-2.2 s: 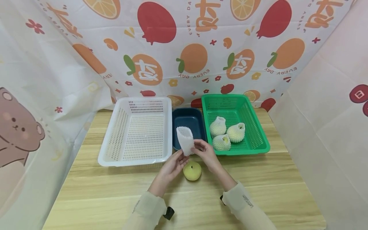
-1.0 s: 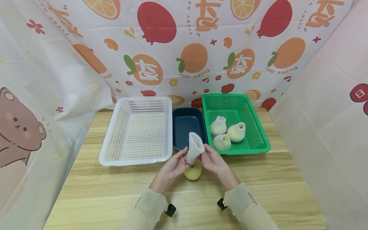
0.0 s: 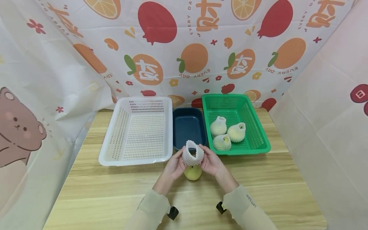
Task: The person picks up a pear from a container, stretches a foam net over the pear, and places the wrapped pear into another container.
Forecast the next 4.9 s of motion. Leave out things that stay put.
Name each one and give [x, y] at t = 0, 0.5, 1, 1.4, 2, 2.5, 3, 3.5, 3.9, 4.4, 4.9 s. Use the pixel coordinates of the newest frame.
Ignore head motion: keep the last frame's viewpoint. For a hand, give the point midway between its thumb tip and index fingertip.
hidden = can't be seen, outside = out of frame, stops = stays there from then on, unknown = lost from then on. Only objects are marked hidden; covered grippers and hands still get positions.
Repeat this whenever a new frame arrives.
yellow pear: [193, 172] [193, 172] [193, 172] [193, 172] [193, 172] [193, 172] [193, 172] [193, 172] [193, 166] stops
white foam net: [193, 155] [192, 155] [193, 163] [193, 165] [193, 167] [193, 167] [193, 167] [193, 168] [193, 163] stops
left hand: [176, 147] [174, 149] [177, 156] [177, 159] [177, 161] [175, 161] [175, 162] [173, 169] [173, 165] stops
right hand: [189, 147] [189, 147] [188, 155] [188, 157] [189, 160] [189, 161] [189, 162] [193, 166] [194, 163] stops

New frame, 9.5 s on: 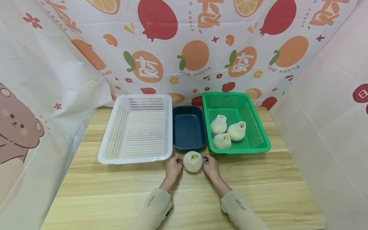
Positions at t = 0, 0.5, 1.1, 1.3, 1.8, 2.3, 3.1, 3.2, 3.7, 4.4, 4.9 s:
yellow pear: [193, 162] [192, 162] [193, 159] [193, 155] [193, 144] [192, 146] [190, 145] [191, 145] [198, 150] [194, 148] [194, 150]
white foam net: [193, 162] [192, 162] [193, 158] [192, 153] [191, 142] [192, 143] [189, 143] [190, 143] [198, 148] [194, 146] [194, 148]
left hand: [172, 164] [173, 163] [181, 159] [179, 153] [178, 142] [180, 141] [178, 142] [179, 143] [183, 144] [179, 144] [179, 146]
right hand: [193, 160] [192, 159] [192, 158] [194, 156] [191, 148] [188, 148] [187, 148] [189, 146] [192, 145] [190, 146] [190, 147]

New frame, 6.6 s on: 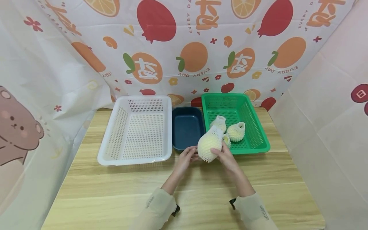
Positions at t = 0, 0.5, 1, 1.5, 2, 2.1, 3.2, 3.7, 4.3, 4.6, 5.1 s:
yellow pear: [209, 146] [235, 135] [240, 134] [243, 136] [240, 135] [240, 134] [241, 139] [240, 140] stops
white foam net: [210, 144] [238, 133] [243, 133] [244, 133] [241, 133] [240, 132] [242, 138] [241, 139] stops
left hand: [186, 148] [199, 149] [203, 148] stops
right hand: [203, 143] [229, 133] [236, 132] [235, 134] [233, 135] [233, 136] [234, 139] [233, 139] [232, 140] stops

